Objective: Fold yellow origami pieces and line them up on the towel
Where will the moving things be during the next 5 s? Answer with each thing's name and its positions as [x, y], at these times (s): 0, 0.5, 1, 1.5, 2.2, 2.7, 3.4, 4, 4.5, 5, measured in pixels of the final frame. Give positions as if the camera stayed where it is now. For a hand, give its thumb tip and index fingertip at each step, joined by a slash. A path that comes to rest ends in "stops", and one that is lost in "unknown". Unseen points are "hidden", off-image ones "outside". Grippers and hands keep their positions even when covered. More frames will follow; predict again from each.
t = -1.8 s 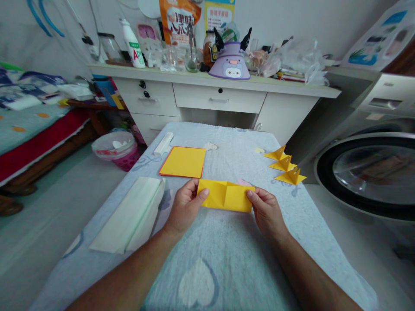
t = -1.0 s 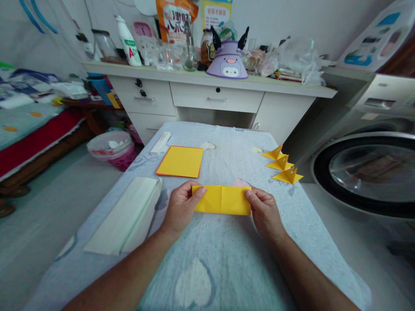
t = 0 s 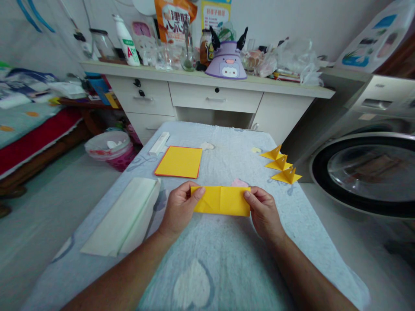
left hand: [204, 190]/[201, 194] [204, 190]/[200, 194] [203, 188]/[198, 194] [200, 187]/[197, 193] [202, 189]/[198, 196] [202, 193]/[200, 196] [208, 199]/[210, 200] [204, 211]/[206, 201] [198, 211]/[206, 202] [192, 213]/[205, 201]
right hand: [246, 194]/[246, 197] [245, 193]/[245, 198] [246, 193]/[246, 198] [246, 193]/[246, 198] [239, 191]/[241, 199] [236, 193]/[239, 199] [229, 199]/[230, 197] [212, 208]/[230, 197] [210, 209]/[228, 193] [232, 208]/[246, 179]

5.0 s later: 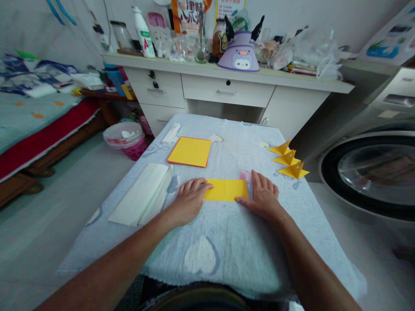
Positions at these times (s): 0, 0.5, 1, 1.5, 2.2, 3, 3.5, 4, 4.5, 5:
creased yellow origami sheet: [225, 190] [225, 190] [228, 191] [231, 183] [238, 181] [228, 182] [226, 182] [225, 186] [228, 184] [228, 182]
left hand: [200, 198]/[212, 189] [199, 198]/[211, 189] [226, 205]/[226, 176] [222, 188]/[226, 189] [216, 174]/[223, 181] [209, 195]/[212, 196] [213, 198]/[211, 202] [220, 209]/[217, 212] [206, 194]/[209, 198] [201, 194]/[205, 196]
right hand: [237, 197]/[252, 172] [254, 194]/[259, 172] [247, 186]/[246, 182] [246, 194]/[247, 172] [257, 183]/[258, 180] [238, 200]/[232, 195] [242, 198]/[235, 197] [244, 198]/[233, 191] [234, 204]/[230, 204] [234, 201]/[233, 202]

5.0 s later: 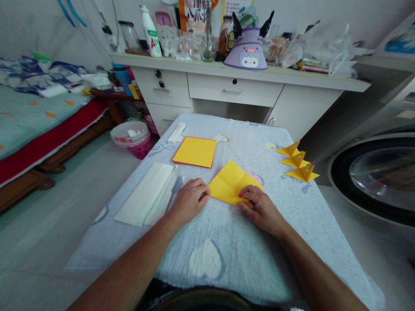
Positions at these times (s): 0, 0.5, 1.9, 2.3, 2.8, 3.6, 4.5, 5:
left hand: [206, 195]/[210, 197] [205, 195]/[208, 194] [207, 191]/[207, 193] [207, 191]/[207, 193] [206, 190]/[207, 191] [230, 230]/[229, 202] [225, 230]/[223, 199] [225, 231]/[223, 199]
right hand: [240, 203]/[238, 204] [241, 198]/[242, 200] [242, 196]/[245, 200] stops

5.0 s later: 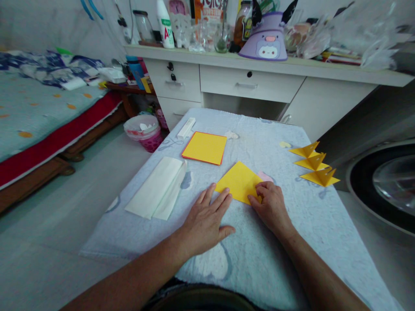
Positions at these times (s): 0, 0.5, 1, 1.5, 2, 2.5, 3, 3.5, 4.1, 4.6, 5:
left hand: [232, 231]/[231, 198] [232, 230]/[231, 198] [234, 229]/[232, 199] [235, 229]/[231, 197] [234, 228]/[229, 197] [234, 226]/[228, 198] [226, 212]/[223, 191] [212, 189]/[216, 190] stops

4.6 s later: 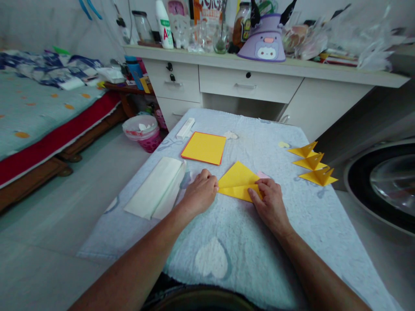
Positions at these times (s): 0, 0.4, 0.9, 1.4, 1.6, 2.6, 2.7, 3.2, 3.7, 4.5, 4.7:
left hand: [215, 187]/[216, 189] [213, 188]/[215, 193] [213, 188]/[215, 192] [211, 187]/[213, 191] [210, 187]/[213, 190] [207, 187]/[211, 190] [206, 187]/[211, 190] [213, 184]/[212, 188] [214, 188]/[212, 189] [214, 188]/[215, 186] [237, 204]/[243, 202]

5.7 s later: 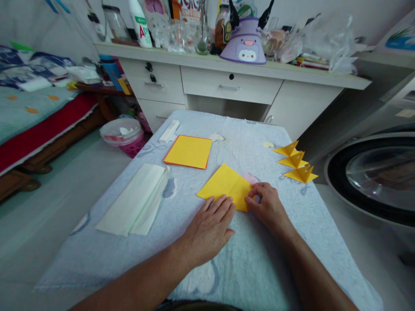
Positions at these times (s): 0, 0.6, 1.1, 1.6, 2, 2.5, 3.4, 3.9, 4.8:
right hand: [248, 197]/[248, 198] [246, 196]/[247, 203] [244, 197]/[244, 202] [245, 197]/[245, 196] [241, 209]/[227, 201] [234, 213]/[228, 206] [221, 218]/[218, 201] [220, 218]/[216, 200] [251, 232]/[249, 213]

